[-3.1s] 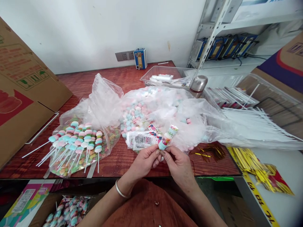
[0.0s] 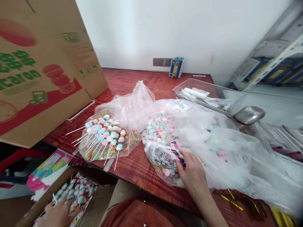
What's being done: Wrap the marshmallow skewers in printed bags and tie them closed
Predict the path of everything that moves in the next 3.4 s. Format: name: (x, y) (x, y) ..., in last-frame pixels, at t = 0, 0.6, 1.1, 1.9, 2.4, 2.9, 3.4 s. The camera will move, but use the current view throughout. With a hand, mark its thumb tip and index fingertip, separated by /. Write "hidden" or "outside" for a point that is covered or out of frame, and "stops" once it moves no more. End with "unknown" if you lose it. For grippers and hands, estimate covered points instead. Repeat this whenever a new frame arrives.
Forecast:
printed clear candy bag: hidden (167, 154) (175, 171) (161, 157) (163, 159) (162, 158) (121, 162)
left hand: (80, 200)/(81, 199) (166, 198)/(173, 195) (176, 170)/(178, 166) (158, 151)/(154, 151) (167, 160)/(165, 157) (161, 152)/(161, 153) (117, 152)/(118, 155)
right hand: (178, 160)/(179, 153) (184, 157)/(180, 152) (191, 182)/(189, 173) (183, 165)/(179, 163) (175, 171)/(169, 162) (170, 175)/(168, 171) (145, 163)/(142, 158)

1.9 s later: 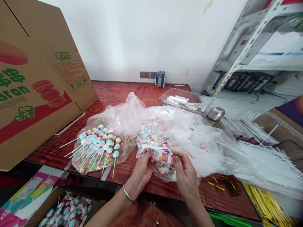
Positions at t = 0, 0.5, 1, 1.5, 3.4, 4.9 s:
printed clear candy bag: (155, 154) (157, 155) (156, 154) (122, 162) (135, 148) (145, 148)
left hand: (153, 149)/(149, 151) (160, 154)/(159, 154) (155, 150)/(155, 151) (117, 153)/(118, 157) (137, 139)/(137, 138) (146, 138)/(149, 140)
right hand: (173, 156)/(170, 157) (168, 162)/(162, 157) (164, 166)/(162, 163) (142, 162)/(139, 158) unknown

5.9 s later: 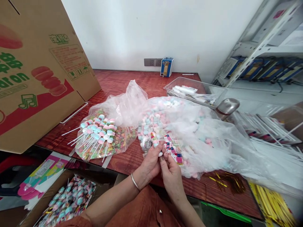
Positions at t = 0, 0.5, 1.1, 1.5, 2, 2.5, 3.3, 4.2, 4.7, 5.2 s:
printed clear candy bag: (156, 142) (154, 144) (158, 142) (163, 142) (164, 143) (167, 144) (176, 150) (190, 163) (185, 149) (187, 153)
pastel marshmallow skewer: (157, 144) (155, 146) (159, 144) (163, 144) (165, 145) (168, 147) (175, 152) (188, 163) (184, 150) (185, 154)
left hand: (163, 141)/(162, 144) (157, 135)/(155, 139) (167, 140)/(166, 144) (172, 149)/(174, 151) (171, 151)/(171, 154) (171, 160)/(169, 164) (176, 161)/(174, 164) (175, 163)/(180, 163) (181, 159)/(176, 163) (173, 160)/(178, 163)
right hand: (160, 158)/(158, 158) (165, 164)/(161, 161) (165, 159)/(162, 161) (169, 155)/(165, 158) (167, 157)/(165, 154) (169, 160)/(170, 171) (210, 189)/(207, 192) (180, 166)/(177, 169) (181, 162)/(179, 164) (178, 163)/(180, 166)

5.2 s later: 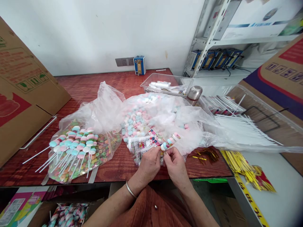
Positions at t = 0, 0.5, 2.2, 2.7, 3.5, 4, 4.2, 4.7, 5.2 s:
printed clear candy bag: (170, 142) (168, 139) (137, 155) hidden hidden hidden hidden hidden hidden
pastel marshmallow skewer: (169, 143) (167, 140) (137, 156) hidden hidden hidden hidden hidden hidden
printed clear candy bag: hidden hidden hidden (145, 145) (151, 142) (149, 141) (152, 143) (149, 144) (148, 143)
left hand: (159, 151)/(164, 153) (159, 150)/(164, 153) (141, 159)/(142, 154) unknown
right hand: (164, 153)/(166, 155) (161, 149)/(159, 151) (148, 158)/(149, 168) (152, 152)/(154, 139) (160, 136)/(157, 135) (163, 139)/(162, 140) (161, 143)/(161, 142) (160, 144)/(164, 156) (160, 149)/(158, 147)

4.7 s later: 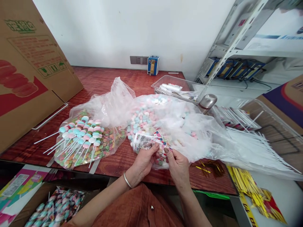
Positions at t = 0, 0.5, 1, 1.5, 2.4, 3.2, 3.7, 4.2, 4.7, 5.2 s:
printed clear candy bag: (154, 146) (153, 145) (151, 145) (149, 145) (57, 170) (81, 154) (128, 142) (131, 142) stops
pastel marshmallow skewer: hidden hidden hidden hidden (95, 136) (98, 129) (125, 141) (157, 156) stops
left hand: (158, 142)/(156, 145) (153, 141)/(151, 142) (153, 142)/(152, 145) (147, 141)/(150, 141) (42, 166)/(48, 167) (70, 148)/(73, 151) (124, 136)/(126, 138) (130, 136)/(130, 136) (130, 136)/(130, 136) (132, 136)/(131, 137)
right hand: (166, 148)/(167, 161) (165, 153)/(163, 150) (171, 154)/(166, 148) (160, 155)/(158, 147) (97, 148)/(95, 148) (109, 141)/(108, 142) unknown

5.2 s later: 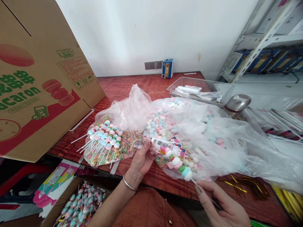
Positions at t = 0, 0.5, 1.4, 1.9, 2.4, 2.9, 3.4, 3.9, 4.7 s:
printed clear candy bag: (149, 146) (152, 145) (156, 146) (162, 148) (162, 149) (167, 154) (169, 152) (170, 144) (168, 145)
pastel marshmallow skewer: (178, 164) (181, 166) (180, 167) (173, 165) (170, 161) (169, 157) (170, 154) (172, 148) (169, 148)
left hand: (149, 141)/(148, 142) (153, 140)/(151, 138) (160, 142)/(159, 140) (166, 138)/(164, 141) (168, 141)/(166, 144) (173, 144)/(171, 148) (176, 149)/(175, 149) (179, 157)/(180, 153) (173, 146)/(175, 147)
right hand: (197, 191)/(194, 185) (202, 190)/(197, 186) (199, 186)/(196, 185) (186, 185)/(185, 188) (182, 177)/(180, 188) (177, 171)/(174, 174) (179, 171)/(175, 176) unknown

